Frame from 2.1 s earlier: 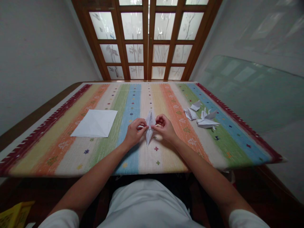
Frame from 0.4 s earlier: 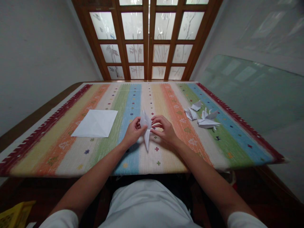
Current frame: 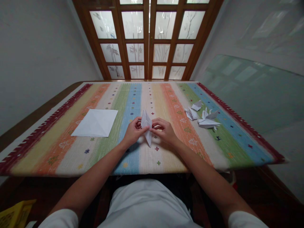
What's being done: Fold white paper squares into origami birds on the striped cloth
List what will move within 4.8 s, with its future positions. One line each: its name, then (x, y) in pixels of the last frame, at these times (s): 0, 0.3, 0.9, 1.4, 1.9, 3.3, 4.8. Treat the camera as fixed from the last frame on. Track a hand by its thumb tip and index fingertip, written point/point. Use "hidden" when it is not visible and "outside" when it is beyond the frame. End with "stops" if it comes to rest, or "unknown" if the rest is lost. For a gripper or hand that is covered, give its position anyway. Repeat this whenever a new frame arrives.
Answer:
left hand: (150, 127)/(145, 122) (149, 126)/(143, 119) (151, 130)/(148, 124) (149, 127)/(141, 125) (148, 126)/(147, 125) (151, 130)/(147, 120) (152, 133)/(151, 129)
right hand: (149, 130)/(150, 128) (151, 128)/(151, 127) (150, 127)/(155, 123) (149, 130)/(149, 124) (150, 129)/(151, 126) (149, 128)/(152, 120) (153, 125)/(155, 125)

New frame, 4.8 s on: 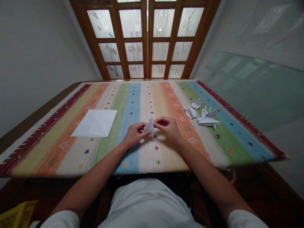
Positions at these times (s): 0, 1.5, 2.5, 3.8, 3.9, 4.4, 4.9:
white origami crane: (149, 128) (149, 127) (149, 126) (151, 121) (151, 121) (151, 127) (149, 125)
left hand: (152, 133)/(151, 128) (153, 133)/(149, 128) (148, 125)/(145, 127) (140, 120)/(134, 120) (141, 121)/(136, 119) (146, 128)/(145, 124) (145, 127)/(140, 121)
right hand: (152, 124)/(154, 124) (150, 123)/(152, 123) (150, 126)/(156, 124) (160, 118)/(159, 116) (160, 118)/(160, 116) (157, 124)/(158, 123) (158, 122)/(159, 120)

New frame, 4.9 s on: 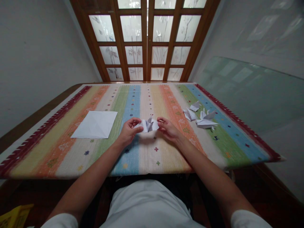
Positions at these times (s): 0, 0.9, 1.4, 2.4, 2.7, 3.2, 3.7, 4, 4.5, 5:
white origami crane: (149, 126) (163, 111) (203, 113) (205, 115) stops
white paper square: (95, 125) (95, 125) (95, 125) (103, 121) (146, 121) (148, 123) (151, 123) (151, 125) (151, 125) (148, 125)
left hand: (145, 128)/(140, 123) (134, 115)/(138, 116) (138, 120)/(139, 120) (115, 124)/(118, 117) (141, 136)/(150, 131) (143, 135)/(151, 131) (140, 133)/(140, 117) (139, 128)/(137, 116) (150, 139)/(151, 134) (149, 138)/(146, 133)
right hand: (157, 124)/(158, 121) (172, 111)/(175, 111) (212, 108)/(210, 113) (173, 110)/(175, 111) (164, 119)/(159, 121) (161, 141)/(155, 128) (161, 124)/(162, 124) (161, 125)/(162, 114) (157, 144)/(152, 135) (160, 132)/(154, 130)

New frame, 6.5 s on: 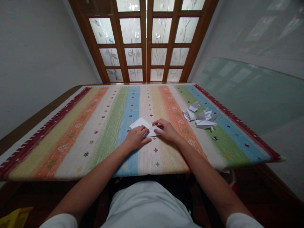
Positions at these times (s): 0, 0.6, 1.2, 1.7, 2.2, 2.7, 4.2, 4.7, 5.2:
white paper square: (144, 127) (144, 122) (145, 126) (150, 127) (150, 134) (150, 134) (150, 127) (150, 130) (150, 133)
left hand: (150, 139)/(148, 134) (142, 124)/(142, 123) (142, 126)/(137, 115) (146, 132)/(147, 126) (149, 133)/(150, 126) (148, 135)/(155, 125) (144, 132)/(143, 131) (141, 127)/(144, 127) (150, 144)/(149, 140)
right hand: (154, 130)/(152, 126) (159, 124)/(154, 119) (154, 134)/(152, 133) (154, 129)/(152, 122) (150, 129)/(151, 130) (153, 128)/(152, 128) (157, 121)/(157, 125) (157, 128)/(153, 127) (154, 135)/(154, 137)

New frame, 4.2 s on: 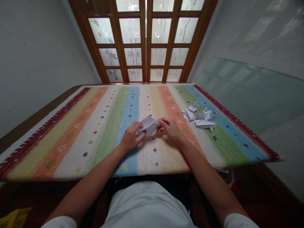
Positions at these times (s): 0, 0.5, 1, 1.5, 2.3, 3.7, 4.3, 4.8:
white paper square: (149, 127) (149, 130) (150, 133) (148, 132) (151, 134) stops
left hand: (144, 132)/(143, 131) (140, 127)/(143, 127) (149, 144)/(149, 140) (149, 142)/(148, 141) (147, 137)/(148, 137) (147, 137)/(148, 127) (146, 138)/(146, 135) (145, 136)/(144, 129)
right hand: (157, 121)/(156, 125) (156, 129)/(152, 127) (153, 135)/(154, 137) (153, 139)/(152, 137) (153, 132)/(150, 127) (153, 130)/(151, 130) (153, 131)/(151, 129) (152, 135)/(151, 132)

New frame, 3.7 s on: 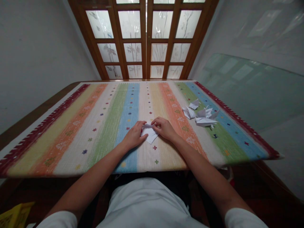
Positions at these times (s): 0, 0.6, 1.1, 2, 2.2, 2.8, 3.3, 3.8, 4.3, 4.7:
left hand: (146, 134)/(148, 125) (146, 135)/(146, 132) (145, 133)/(144, 126) (141, 141)/(145, 137) (149, 141)/(145, 137) (146, 136)/(146, 135) (145, 135)/(145, 126) (146, 135)/(146, 132) (142, 130)/(145, 124) (148, 140)/(148, 129)
right hand: (153, 127)/(151, 127) (152, 129)/(151, 126) (152, 132)/(151, 129) (151, 138)/(151, 139) (150, 138)/(151, 139) (153, 129)/(151, 126) (154, 128)/(150, 124) (152, 130)/(150, 130) (155, 127)/(152, 127) (155, 129)/(154, 129)

